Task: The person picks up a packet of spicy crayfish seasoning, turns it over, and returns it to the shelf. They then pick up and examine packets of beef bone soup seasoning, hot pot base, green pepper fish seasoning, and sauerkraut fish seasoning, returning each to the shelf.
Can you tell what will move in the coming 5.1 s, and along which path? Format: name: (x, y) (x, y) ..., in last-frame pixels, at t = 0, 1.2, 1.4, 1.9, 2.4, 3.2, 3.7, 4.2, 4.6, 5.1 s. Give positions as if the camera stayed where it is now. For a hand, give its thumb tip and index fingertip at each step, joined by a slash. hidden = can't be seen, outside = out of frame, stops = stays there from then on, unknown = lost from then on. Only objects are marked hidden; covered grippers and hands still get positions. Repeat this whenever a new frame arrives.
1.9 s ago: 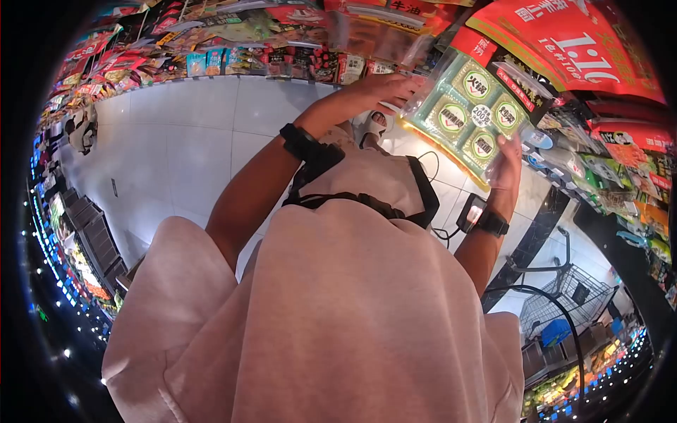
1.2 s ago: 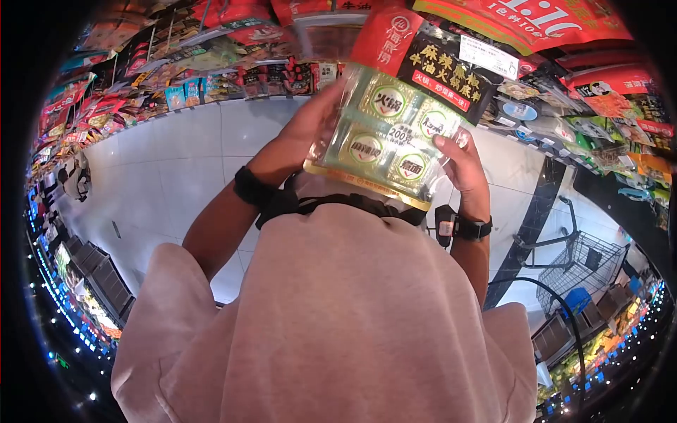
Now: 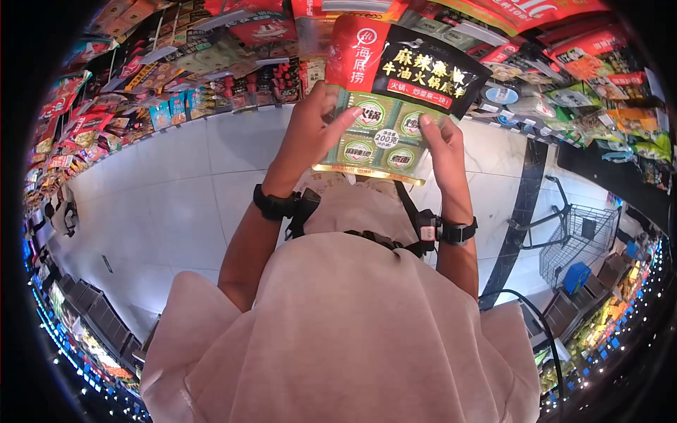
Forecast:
green and black hot pot base packet: (391, 104) (486, 114) (484, 113) (467, 102) (458, 108) (438, 96) (433, 105) (431, 101) stops
left hand: (358, 112)/(344, 97) (470, 114)/(463, 99) (466, 116)/(462, 93) (440, 112)/(441, 91) (427, 140)/(429, 113) (409, 117)/(409, 104) (405, 132)/(406, 117) (401, 107)/(400, 104) stops
right hand: (425, 119)/(413, 115) (512, 126)/(498, 108) (511, 123)/(495, 103) (498, 119)/(488, 100) (486, 153)/(488, 113) (467, 131)/(463, 105) (455, 144)/(448, 120) (460, 119)/(447, 116) (458, 115)/(448, 111) (453, 109)/(448, 100)

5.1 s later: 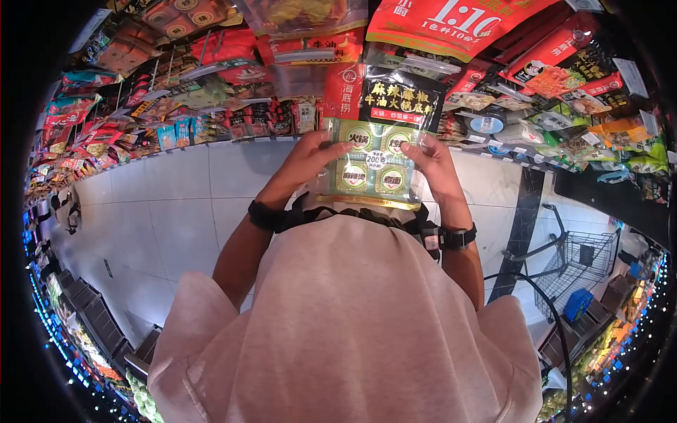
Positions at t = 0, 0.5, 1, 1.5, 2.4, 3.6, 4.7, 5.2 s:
green and black hot pot base packet: (379, 137) (378, 134) (380, 129) (386, 129) (344, 136) (370, 141) (372, 148) (373, 154)
left hand: (349, 147)/(354, 141) (347, 141)/(342, 117) (346, 142)/(327, 94) (349, 146)/(342, 92) (334, 131)/(355, 135) (337, 142)/(350, 136) (351, 150)/(356, 142) (349, 178)/(354, 167)
right hand: (404, 147)/(402, 138) (399, 148)/(409, 124) (403, 155)/(439, 116) (408, 157)/(439, 112) (376, 155)/(377, 123) (399, 161)/(399, 149) (400, 163)/(399, 152) (397, 182)/(400, 150)

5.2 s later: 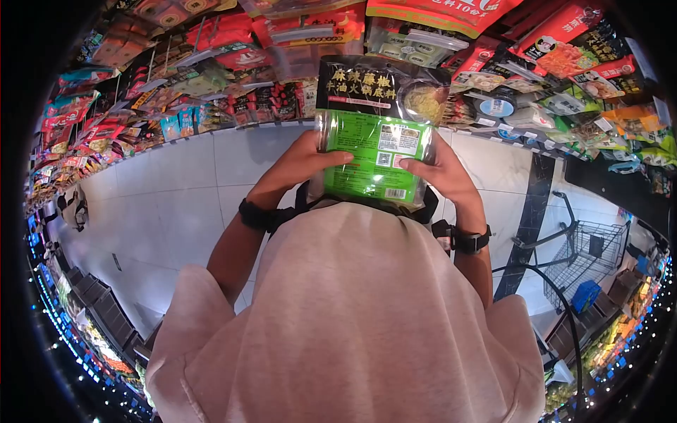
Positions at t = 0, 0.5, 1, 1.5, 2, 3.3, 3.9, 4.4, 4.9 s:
green and black hot pot base packet: (377, 132) (379, 132) (384, 105) (436, 90) (467, 97) (418, 64) (423, 63) (420, 51) (425, 45)
left hand: (352, 157)/(358, 146) (355, 155)/(362, 143) (362, 143)/(368, 129) (410, 141)/(409, 120) (442, 134)/(428, 112) (393, 69)/(385, 62) (394, 64)/(381, 59) (382, 53)/(372, 50) (363, 26)/(372, 27)
right hand: (403, 162)/(405, 128) (405, 160)/(408, 127) (431, 131)/(436, 118) (439, 100)/(432, 92) (454, 102)/(448, 90) (438, 51)/(436, 47) (440, 48)/(437, 43) (436, 50)/(439, 47) (468, 40)/(454, 37)

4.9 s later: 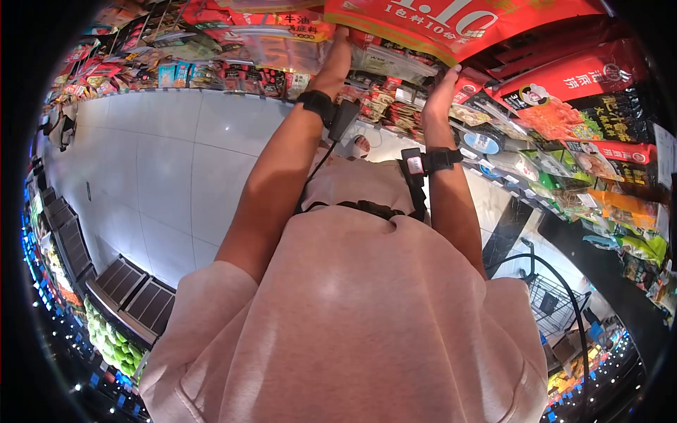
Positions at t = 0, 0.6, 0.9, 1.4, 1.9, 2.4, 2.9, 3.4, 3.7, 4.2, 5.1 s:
red and black beef bone soup packet: (475, 104) (475, 104) (475, 104) (475, 104) (475, 104) (475, 104) (475, 104) (475, 104) (475, 104) (468, 115) (464, 207)
left hand: (346, 27)/(358, 30) (348, 27)/(353, 32) (351, 35)/(357, 34) (358, 31)/(367, 30) (341, 21)/(358, 28) (341, 41)/(352, 44) (367, 70)/(370, 78) (409, 86)/(417, 95) (434, 87)/(437, 85) (448, 97)/(439, 94) (451, 173)/(450, 167)
right hand: (459, 66)/(449, 60) (456, 68)/(435, 70) (457, 60)/(443, 60) (454, 55)/(438, 49) (451, 64)/(438, 51) (434, 83)/(423, 83) (465, 126)/(478, 129) (470, 142)/(489, 140) (482, 139)/(494, 130) (481, 123)/(482, 117) (488, 198)/(480, 188)

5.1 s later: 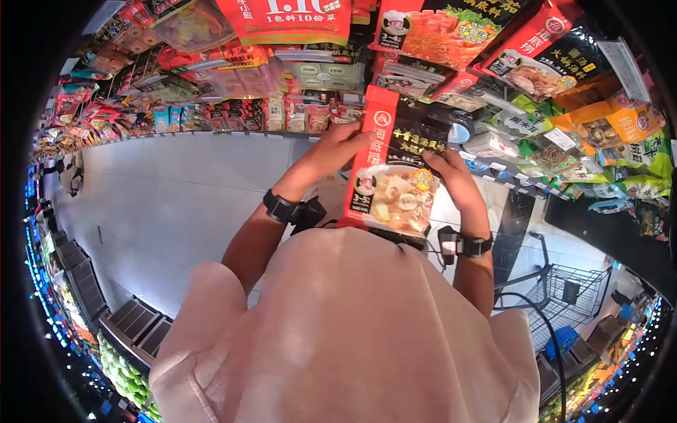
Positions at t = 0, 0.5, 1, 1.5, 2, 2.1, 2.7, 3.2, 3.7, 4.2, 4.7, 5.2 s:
red and black beef bone soup packet: (397, 166) (390, 164) (387, 160) (388, 153) (383, 142) (382, 141) (388, 128) (380, 130) (366, 129) (367, 133) (371, 137) (372, 140)
left hand: (372, 136)/(378, 135) (375, 161)/(376, 154) (368, 151)/(373, 146) (358, 131)/(362, 140) (350, 123)/(354, 132) (348, 123)/(353, 130) (354, 124)/(357, 121) (369, 148)/(365, 107) (350, 135)/(377, 112) (351, 131)/(367, 131) (351, 149)/(356, 148) (353, 158)/(359, 156)
right hand: (425, 154)/(421, 151) (405, 182)/(401, 164) (415, 154)/(403, 157) (427, 148)/(407, 158) (420, 139)/(406, 145) (417, 138)/(404, 143) (427, 131)/(405, 138) (400, 143)/(397, 129) (376, 132)/(384, 104) (391, 133)/(388, 135) (385, 160)/(384, 139) (384, 167)/(385, 150)

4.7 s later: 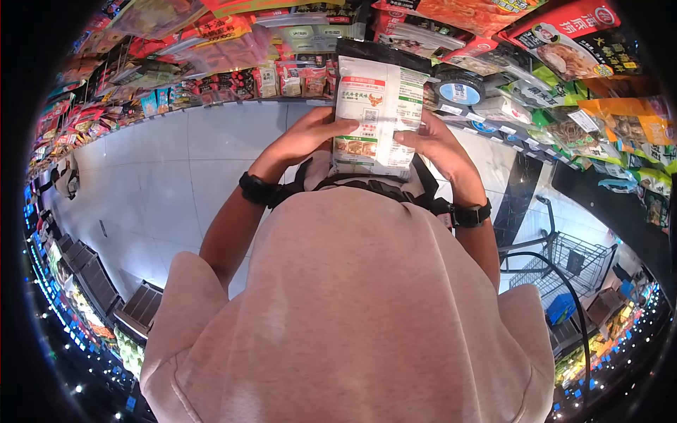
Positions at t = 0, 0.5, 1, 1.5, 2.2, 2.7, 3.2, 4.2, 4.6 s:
red and black beef bone soup packet: (379, 110) (380, 113) (383, 113) (383, 111) (390, 110) (392, 109) (392, 112) (398, 119) (426, 112)
left hand: (355, 125)/(361, 121) (359, 134)/(365, 129) (359, 134)/(367, 126) (356, 137)/(366, 126) (370, 135)/(377, 120) (370, 134)/(379, 119) (371, 132)/(380, 121) (374, 127)/(371, 107) (383, 129)/(387, 130)
right hand: (396, 136)/(393, 109) (394, 142)/(393, 121) (402, 141)/(398, 117) (403, 147)/(396, 118) (405, 135)/(401, 117) (406, 134)/(401, 118) (408, 133)/(405, 118) (412, 135)/(411, 108) (375, 140)/(358, 115)

